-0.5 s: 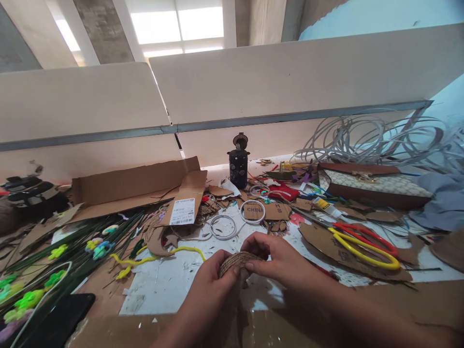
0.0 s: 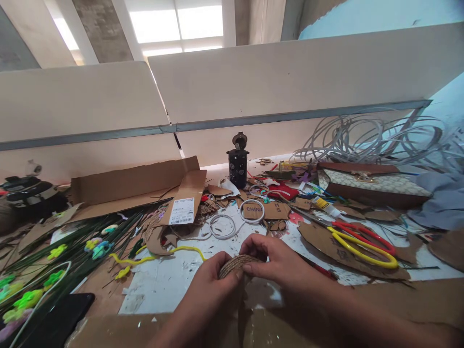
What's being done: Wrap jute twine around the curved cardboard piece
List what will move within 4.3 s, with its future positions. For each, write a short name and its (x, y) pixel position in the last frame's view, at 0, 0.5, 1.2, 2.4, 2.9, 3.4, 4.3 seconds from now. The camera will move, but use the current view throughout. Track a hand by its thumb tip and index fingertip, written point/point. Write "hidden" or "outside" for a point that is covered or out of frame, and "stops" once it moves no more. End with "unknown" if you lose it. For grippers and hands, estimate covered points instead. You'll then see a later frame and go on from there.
curved cardboard piece: (236, 267) (234, 264) (239, 264) hidden hidden (234, 254) (224, 259)
left hand: (247, 269)/(241, 271) (244, 266)/(240, 267) (242, 263)/(242, 261) unknown

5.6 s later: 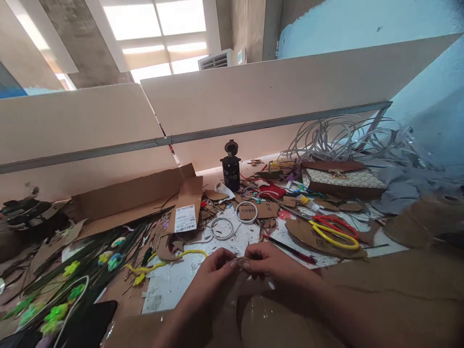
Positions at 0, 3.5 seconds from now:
curved cardboard piece: (235, 276) (241, 320)

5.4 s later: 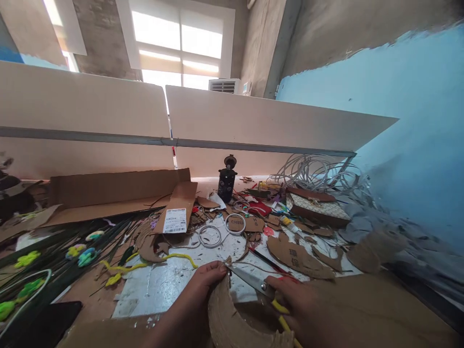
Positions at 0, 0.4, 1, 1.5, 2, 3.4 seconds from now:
curved cardboard piece: (226, 323) (227, 325) (225, 324) (216, 318) (224, 284) (225, 282)
scissors with red and yellow handles: hidden (268, 296) (286, 285) (297, 250) (309, 252) (309, 252)

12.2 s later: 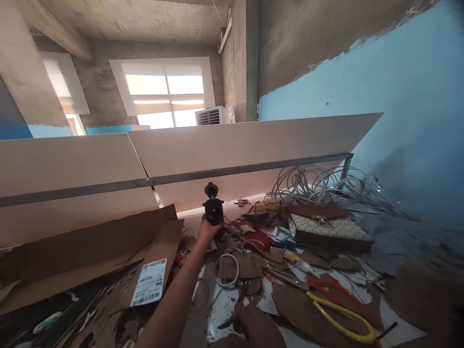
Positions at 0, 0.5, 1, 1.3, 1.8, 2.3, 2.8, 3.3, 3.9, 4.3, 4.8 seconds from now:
curved cardboard piece: hidden outside outside (228, 332) (200, 288) (199, 290) (212, 308) (199, 335) (203, 340) (201, 345) (200, 347)
jute twine strand: hidden hidden hidden hidden outside outside outside (207, 342) (211, 346) outside outside
left hand: (218, 215)/(214, 212) (200, 332)/(201, 315) outside outside (177, 318)/(181, 319) (180, 330)/(184, 312) (193, 345)/(191, 329) outside/(200, 343) outside outside outside
right hand: (237, 338)/(236, 332) outside outside/(236, 344) (248, 344)/(243, 321) outside outside outside (207, 342)/(208, 347) (214, 341)/(212, 347) (214, 341)/(212, 346) (213, 345)/outside

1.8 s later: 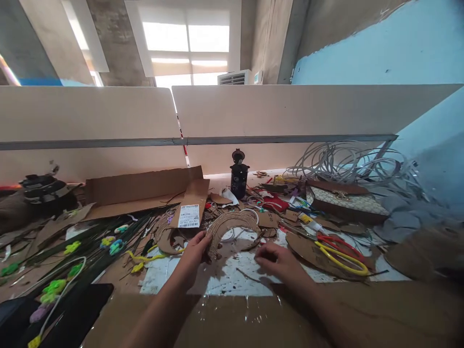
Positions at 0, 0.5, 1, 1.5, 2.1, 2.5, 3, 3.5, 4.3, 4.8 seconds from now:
curved cardboard piece: (231, 219) (230, 220) (240, 232) (231, 245) (232, 249) (231, 251) (231, 252) (231, 251) (231, 248) (230, 245)
jute twine strand: (255, 276) (250, 270) (256, 264) (237, 248) (238, 253) (236, 255) (236, 256) (236, 257) (236, 254) (236, 251)
left hand: (215, 232)/(214, 237) (219, 239)/(217, 233) (228, 247)/(222, 243) (232, 250)/(229, 250) (236, 254)/(234, 254) (240, 265)/(234, 255) (239, 265)/(234, 256) (240, 263)/(233, 256) (238, 259)/(229, 256) (234, 258)/(227, 254)
right hand: (255, 258)/(257, 260) (254, 274)/(249, 272) (256, 265)/(255, 264) (237, 248)/(238, 250) (240, 251)/(239, 253) (239, 251)/(239, 253) (239, 253)/(238, 254) (240, 254)/(238, 255) (241, 253)/(238, 254) (241, 250)/(238, 250)

